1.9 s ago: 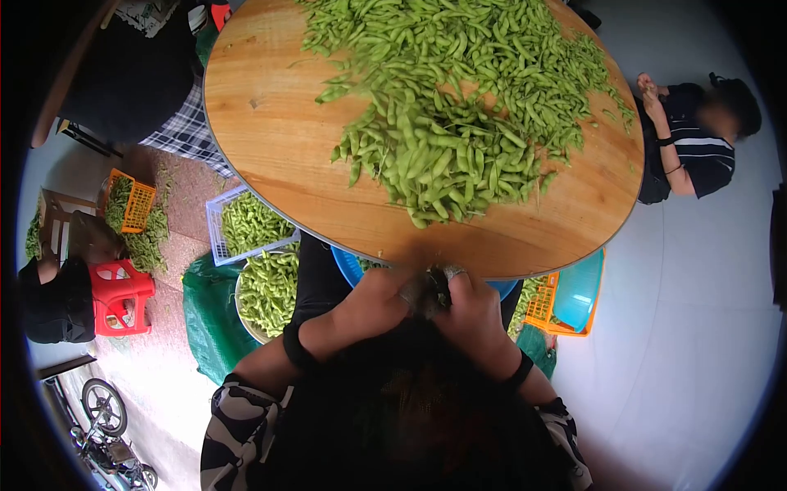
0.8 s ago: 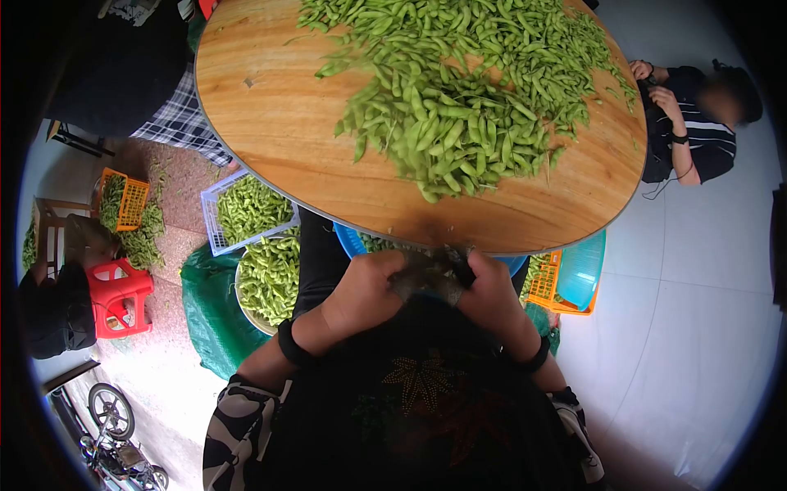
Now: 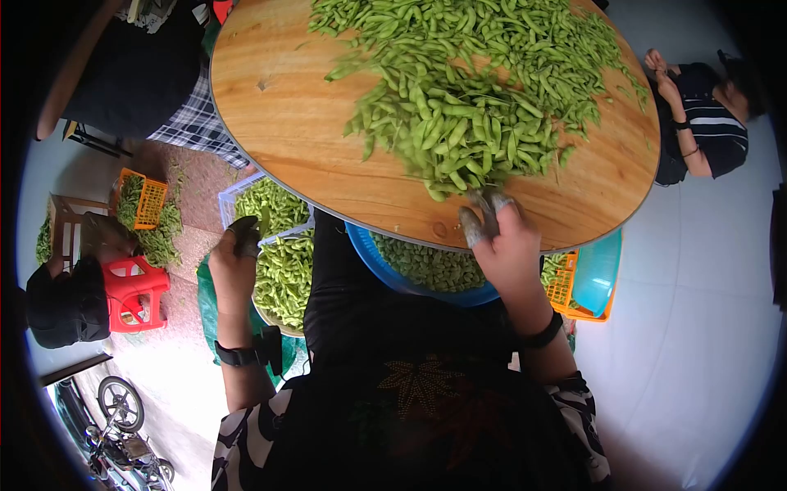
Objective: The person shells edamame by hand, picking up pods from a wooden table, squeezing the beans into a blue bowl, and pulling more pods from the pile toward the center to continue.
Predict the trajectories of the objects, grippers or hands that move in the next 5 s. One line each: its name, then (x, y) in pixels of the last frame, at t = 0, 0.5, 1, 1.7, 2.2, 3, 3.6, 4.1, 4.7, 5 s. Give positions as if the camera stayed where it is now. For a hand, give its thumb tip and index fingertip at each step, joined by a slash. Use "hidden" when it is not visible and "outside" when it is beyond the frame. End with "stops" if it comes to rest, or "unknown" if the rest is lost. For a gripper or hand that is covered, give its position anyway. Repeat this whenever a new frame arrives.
green edamame pod: hidden (476, 226) (480, 224) (469, 256) (459, 238) (444, 273) (461, 261) hidden hidden hidden
green edamame pod: hidden hidden (452, 198) (452, 198) (452, 198) (452, 198) (452, 198) (451, 195) (466, 238) (465, 241)
left hand: (250, 236)/(251, 219) (434, 237)/(455, 222) (465, 250)/(472, 233) (443, 256)/(456, 256) (442, 255)/(435, 252) (415, 281)/(414, 277) (455, 264)/(460, 275) (282, 221)/(266, 200) (455, 261)/(461, 255) (456, 265)/(459, 258)
right hand: (465, 217)/(476, 199) (492, 235)/(495, 220) (497, 259)/(488, 236) (492, 273)/(468, 253) (472, 269)/(457, 250) (472, 291)/(479, 274) (469, 274)/(470, 260) (463, 227)/(475, 207) (478, 277)/(474, 232) (480, 274)/(471, 234)

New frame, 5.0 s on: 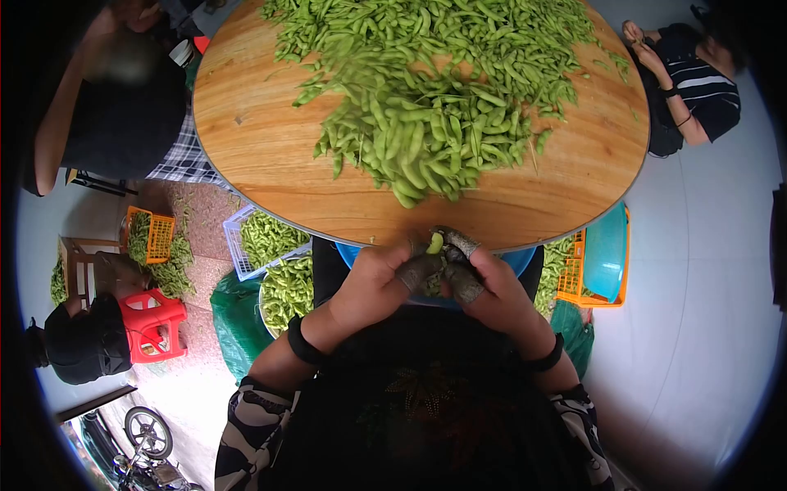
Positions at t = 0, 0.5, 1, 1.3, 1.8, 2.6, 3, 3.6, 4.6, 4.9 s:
green edamame pod: (434, 244) (435, 245) (432, 256) (438, 261) (433, 278) (402, 270) hidden hidden hidden hidden
green edamame pod: (403, 198) (403, 198) (403, 198) (403, 198) (403, 198) (403, 198) (399, 194) (423, 194) (427, 261) (424, 259)
left hand: (428, 270)/(431, 262) (427, 269)/(424, 258) (423, 269)/(415, 264) (422, 282)/(431, 285) (407, 296)/(413, 286) (384, 282)/(391, 283) (263, 249)/(253, 258) (415, 214)/(419, 191) (413, 287)/(418, 277) (416, 276)/(404, 279)
right hand: (454, 276)/(441, 236) (452, 272)/(439, 240) (443, 273)/(426, 258) (466, 283)/(446, 268) (449, 285)/(463, 270) (432, 270)/(438, 257) (411, 215)/(420, 200) (454, 222)/(455, 204) (447, 275)/(433, 272) (442, 280)/(428, 271)

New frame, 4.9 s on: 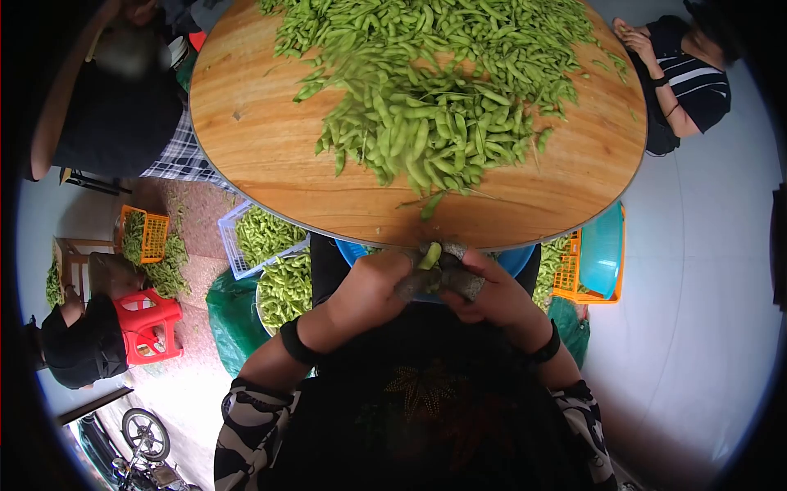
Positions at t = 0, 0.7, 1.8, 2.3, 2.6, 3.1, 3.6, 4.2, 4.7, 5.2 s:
green edamame pod: (429, 257) (430, 282) (315, 234) hidden hidden hidden hidden hidden hidden hidden
green edamame pod: (430, 206) (430, 206) (430, 206) (454, 258) (440, 248) (439, 242) (433, 247) (425, 252) (424, 269) (428, 270)
left hand: (421, 273)/(410, 276) (415, 303)/(420, 298) (303, 249)/(307, 256) (408, 259)/(421, 244) (431, 262)/(433, 267) (428, 254)/(430, 244) (418, 251)/(431, 248) (418, 267)/(425, 264) (405, 259)/(418, 280) (408, 260)/(431, 269)
right hand: (448, 277)/(434, 268) (441, 289)/(454, 269) (428, 240)/(446, 222) (451, 271)/(453, 241) (456, 272)/(459, 235) (454, 275)/(445, 234) (450, 266)/(431, 241) (432, 276)/(420, 245) (435, 278)/(425, 257) (435, 265)/(436, 264)

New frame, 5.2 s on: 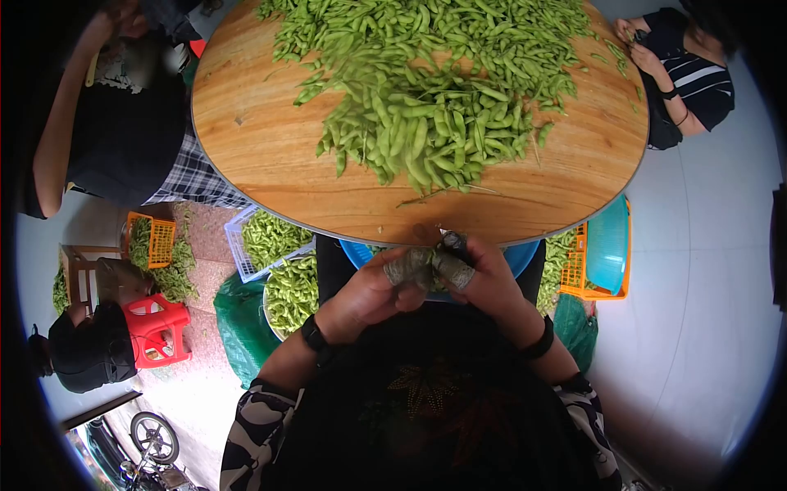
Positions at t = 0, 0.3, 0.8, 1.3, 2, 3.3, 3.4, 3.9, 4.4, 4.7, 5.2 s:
green edamame pod: hidden hidden hidden hidden hidden hidden hidden (439, 233) (439, 210) (438, 219) (439, 217)
left hand: (409, 258)/(433, 267) (409, 255)/(432, 269) (422, 254)/(442, 269) (433, 253)/(450, 279) (425, 260)/(435, 263) (270, 250)/(245, 229) (269, 234)/(244, 211) (420, 238)/(434, 247) (429, 235)/(432, 231) (428, 247)/(428, 229) (413, 246)/(421, 228)
right hand: (437, 263)/(438, 262) (437, 262)/(438, 257) (446, 259)/(441, 256) (447, 260)/(439, 246) (441, 268)/(441, 249) (427, 188)/(443, 178) (429, 192)/(444, 177) (455, 225)/(448, 210) (459, 250)/(441, 222) (460, 257)/(449, 239) (457, 245)/(447, 208)

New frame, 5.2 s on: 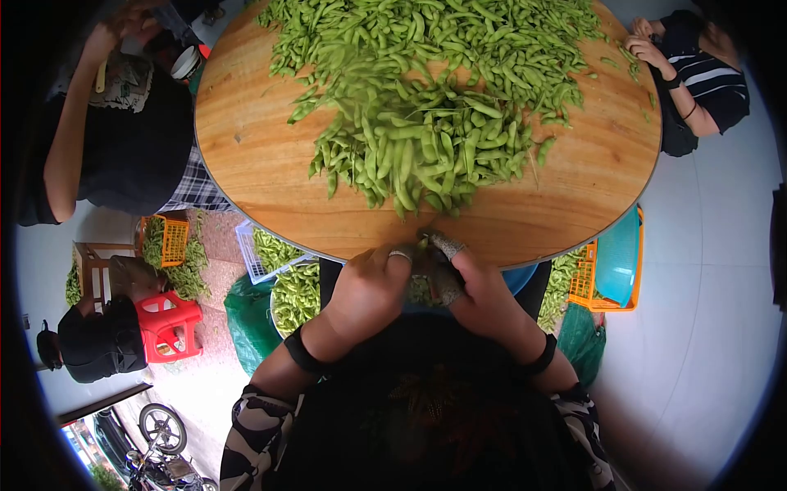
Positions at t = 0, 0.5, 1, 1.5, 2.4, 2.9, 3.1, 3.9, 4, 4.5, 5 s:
green edamame pod: (423, 244) (422, 257) (421, 261) (422, 272) (424, 286) (423, 289) (423, 289) (425, 296) (419, 300) (412, 279) (408, 312)
left hand: (399, 271)/(405, 255) (402, 274)/(414, 273) (419, 285)/(418, 274) (409, 302)/(414, 298) (410, 304)/(414, 300) (402, 310)/(414, 295) (408, 301)/(423, 289) (411, 299)/(418, 305) (403, 293)/(415, 304) (402, 270)/(411, 264) (401, 287)/(417, 290)
right hand: (439, 275)/(431, 237) (449, 278)/(426, 263) (440, 289)/(424, 260) (443, 291)/(421, 271) (435, 295)/(443, 270) (427, 300)/(436, 269) (436, 295)/(449, 275) (432, 301)/(426, 284) (436, 301)/(426, 286) (413, 280)/(430, 269) (409, 299)/(415, 290)

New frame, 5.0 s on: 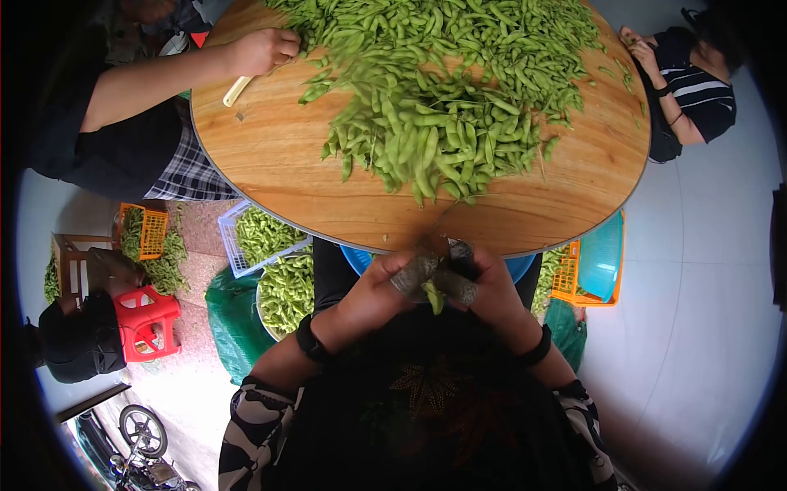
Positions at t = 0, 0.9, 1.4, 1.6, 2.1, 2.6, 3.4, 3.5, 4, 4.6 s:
green edamame pod: (433, 296) (417, 285) hidden hidden hidden hidden hidden hidden hidden hidden
green edamame pod: hidden hidden hidden hidden (435, 209) (450, 228) (460, 234) (450, 240) (454, 253) (438, 281)
left hand: (427, 270)/(441, 274) (406, 259)/(422, 259) (226, 241)/(206, 220) (265, 234)/(241, 215) (357, 244)/(361, 221) (438, 252)/(450, 256) (450, 250)/(449, 255) (445, 246)/(438, 240) (442, 280)/(447, 280) (428, 298)/(432, 286)
right hand: (436, 283)/(437, 274) (427, 289)/(423, 268) (435, 201)/(442, 176) (440, 204)/(453, 183) (447, 228)/(452, 207) (478, 263)/(468, 235) (479, 253)/(453, 236) (471, 257)/(448, 238) (472, 264)/(478, 223) (452, 283)/(462, 258)

